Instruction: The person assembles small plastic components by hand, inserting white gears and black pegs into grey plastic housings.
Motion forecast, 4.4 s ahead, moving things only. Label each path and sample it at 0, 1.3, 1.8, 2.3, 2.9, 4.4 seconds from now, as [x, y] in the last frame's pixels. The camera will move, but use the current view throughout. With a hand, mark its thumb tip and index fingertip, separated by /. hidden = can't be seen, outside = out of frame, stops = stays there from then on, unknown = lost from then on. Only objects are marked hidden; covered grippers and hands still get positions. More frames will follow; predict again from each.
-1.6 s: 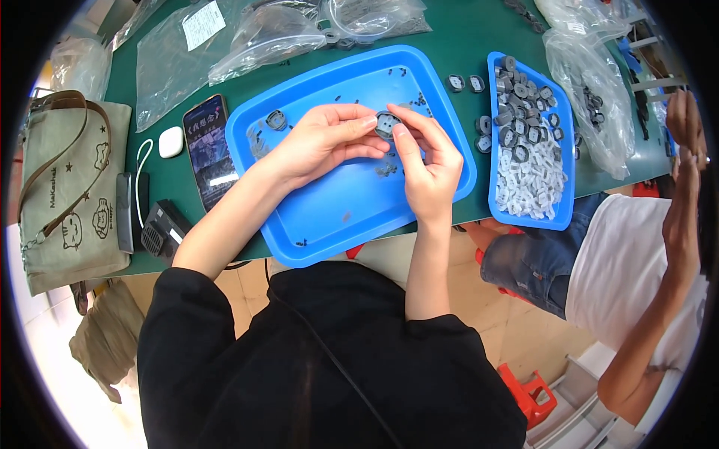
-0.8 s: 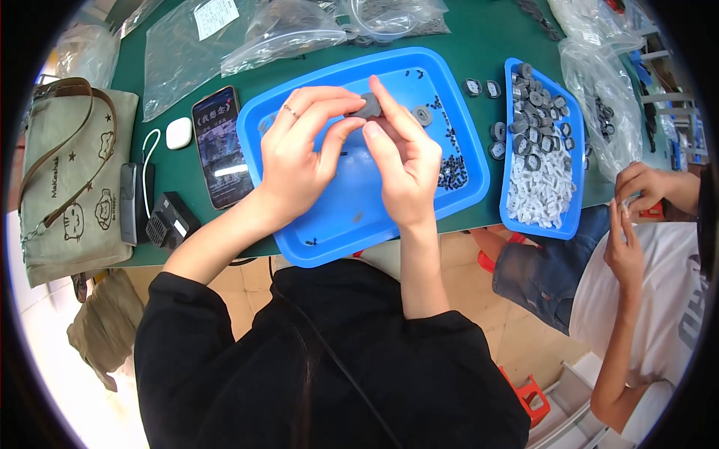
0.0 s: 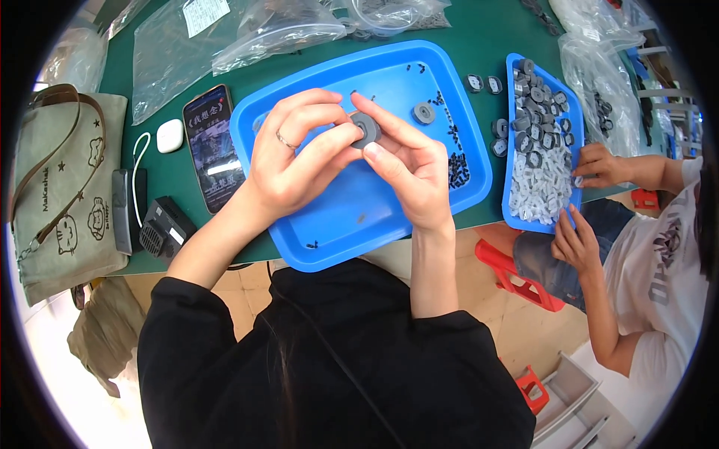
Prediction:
grey round plastic housing: [363, 130] [359, 124] [359, 123] [355, 128] [357, 131] [355, 143]
white plastic insert with black peg: hidden [363, 126] [374, 126] [360, 124] [372, 128] [375, 152]
left hand: [353, 148]/[354, 129] [342, 132]/[345, 124] [347, 122]/[358, 108] [348, 131]/[356, 114] [359, 149]/[366, 117] [355, 163]/[361, 153]
right hand: [366, 153]/[358, 101] [358, 137]/[372, 118] [377, 134]/[381, 115] [366, 141]/[366, 111] [371, 139]/[377, 111] [372, 160]/[374, 150]

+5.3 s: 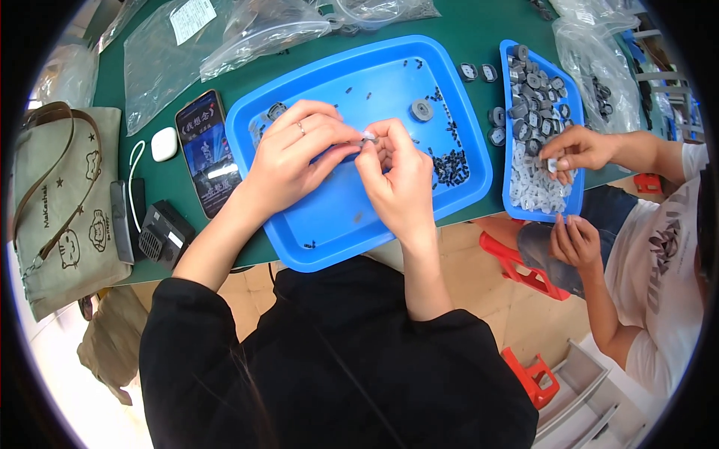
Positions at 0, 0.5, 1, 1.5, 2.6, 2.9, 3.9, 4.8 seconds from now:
white plastic insert with black peg: [368, 138] [354, 130] [352, 121] [354, 123] [355, 143] [352, 148] [385, 128] [363, 139]
tiny metal plate: [366, 141] [385, 136] [384, 134] [362, 132] [357, 146] [353, 149] hidden hidden
left hand: [348, 151]/[353, 134] [345, 144]/[349, 124] [341, 134]/[343, 115] [343, 134]/[344, 115] [343, 147]/[343, 139] [342, 148]/[346, 141] [345, 150]/[354, 119] [347, 152]/[358, 121]
right hand: [364, 143]/[369, 139] [384, 143]/[396, 134] [380, 142]/[372, 122] [371, 145]/[370, 127] [363, 150]/[363, 141] [362, 153]/[360, 149] [390, 132]/[387, 123] [370, 145]/[369, 124]

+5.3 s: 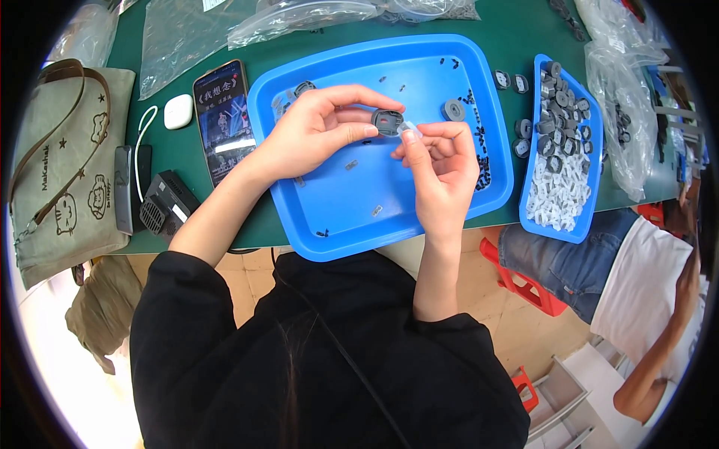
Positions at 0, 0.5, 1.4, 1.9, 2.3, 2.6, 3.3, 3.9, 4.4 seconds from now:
grey round plastic housing: [388, 122] [385, 118] [385, 117] [386, 124] [388, 123] [381, 138] [379, 132] [380, 127] [383, 142]
white plastic insert with black peg: [409, 130] [403, 129] [414, 124] [421, 143] [402, 133] [396, 134] [381, 134] hidden hidden
tiny metal plate: hidden [403, 129] [417, 124] hidden hidden hidden hidden hidden hidden
left hand: [373, 129]/[393, 105] [371, 124]/[391, 99] [372, 125]/[390, 99] [370, 132]/[390, 107] [370, 120]/[391, 100] [372, 119]/[395, 118] [375, 123]/[396, 116] [372, 123]/[385, 114] [368, 144]/[373, 132]
right hand: [409, 139]/[423, 126] [402, 142]/[404, 119] [413, 139]/[423, 107] [400, 149]/[430, 137] [399, 145]/[407, 123] [406, 142]/[418, 128] [392, 142]/[398, 132] [384, 140]/[395, 129] [381, 143]/[389, 145]

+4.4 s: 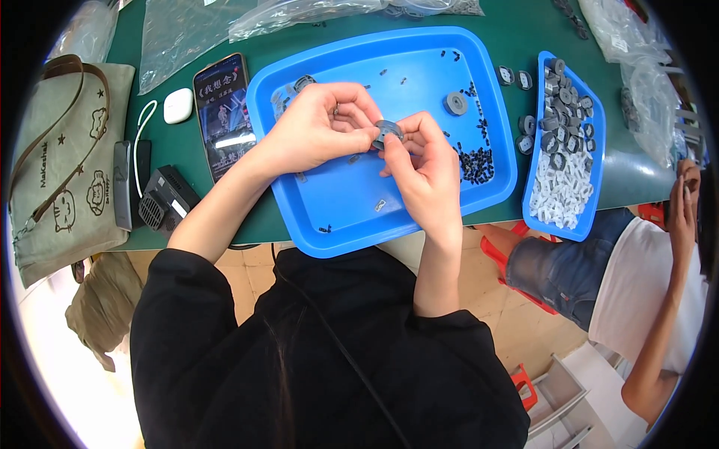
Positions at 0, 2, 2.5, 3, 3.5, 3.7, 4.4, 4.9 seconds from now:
grey round plastic housing: [386, 136] [386, 130] [537, 122] [564, 134] hidden hidden hidden hidden
grey round plastic housing: [455, 103] [455, 103] [455, 103] [455, 103] [440, 94] [421, 87] [373, 69] [366, 66]
left hand: [371, 139]/[376, 127] [374, 115]/[384, 108] [366, 122]/[379, 98] [362, 130]/[379, 111] [367, 109]/[379, 97] [370, 106]/[380, 79] [360, 78]/[365, 55] [357, 68]/[366, 63]
right hand: [384, 138]/[392, 140] [374, 139]/[392, 113] [525, 122]/[542, 104] [562, 141]/[571, 127] [436, 105]/[440, 81] [420, 82]/[413, 72] [385, 80]/[378, 55] [375, 75]/[375, 52]

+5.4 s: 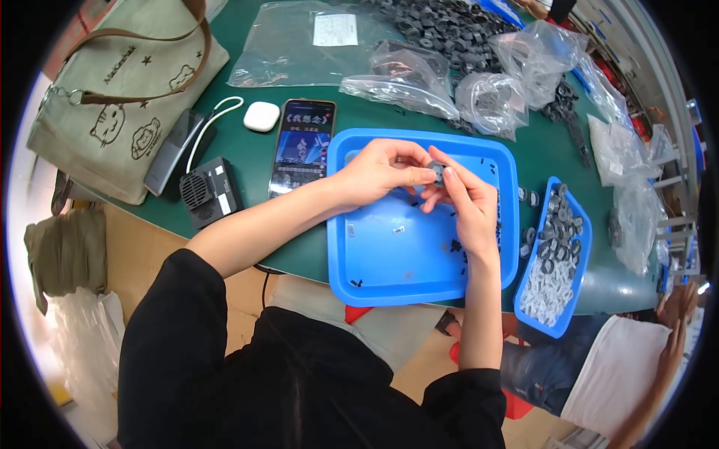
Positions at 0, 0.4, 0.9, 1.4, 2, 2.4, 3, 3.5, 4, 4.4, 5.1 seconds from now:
grey round plastic housing: [437, 173] [439, 172] [442, 172] [442, 173] [439, 177] [436, 201] [443, 221] stops
white plastic insert with black peg: hidden hidden hidden [439, 178] [462, 166] [463, 162] [422, 177] [423, 172] [438, 168] [430, 169] [433, 162]
tiny metal plate: hidden hidden hidden hidden [461, 167] [463, 162] [422, 177] hidden hidden hidden hidden
left hand: [433, 177]/[434, 176] [430, 176]/[432, 175] [420, 179]/[422, 174] [425, 177]/[427, 166] [426, 180]/[435, 168] [422, 207]/[433, 190] [417, 182]/[416, 170] [416, 173]/[415, 166] [424, 168]/[428, 162] [426, 171]/[430, 162] [427, 168]/[435, 152]
right hand: [448, 171]/[434, 150] [445, 173]/[433, 150] [434, 182]/[435, 155] [442, 182]/[437, 159] [468, 173]/[460, 155] [464, 176]/[463, 152] [425, 189]/[429, 172] [425, 184]/[430, 168] [439, 180]/[441, 167] [437, 180]/[437, 166] [444, 177]/[444, 171]

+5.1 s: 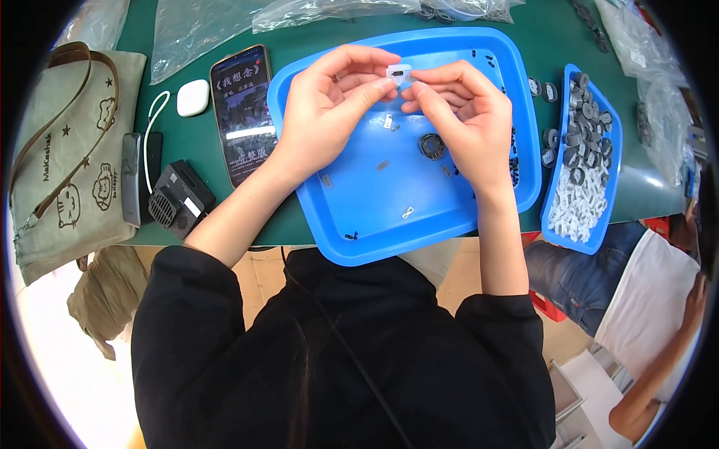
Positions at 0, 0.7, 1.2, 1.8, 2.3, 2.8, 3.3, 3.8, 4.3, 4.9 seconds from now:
white plastic insert with black peg: [398, 74] [404, 78] [404, 79] [399, 87] [387, 88] [387, 80] [390, 95] [396, 87] [402, 93] [399, 97]
tiny metal plate: hidden [417, 76] hidden hidden hidden [417, 78] [402, 93] [406, 90] [402, 95] [401, 98]
left hand: [389, 85]/[397, 59] [386, 81]/[399, 63] [387, 83]/[400, 63] [386, 88]/[398, 71] [381, 89]/[387, 79] [392, 94]/[392, 68] [400, 108]/[386, 83] [391, 98]/[389, 77] [389, 92]/[394, 87] [388, 97]/[390, 87]
right hand: [418, 89]/[416, 81] [424, 88]/[431, 75] [419, 94]/[425, 87] [422, 91]/[410, 80] [416, 95]/[412, 80] [424, 91]/[418, 65] [417, 100]/[408, 85] [415, 100]/[415, 88] [414, 98]/[411, 90] [414, 101]/[404, 97]

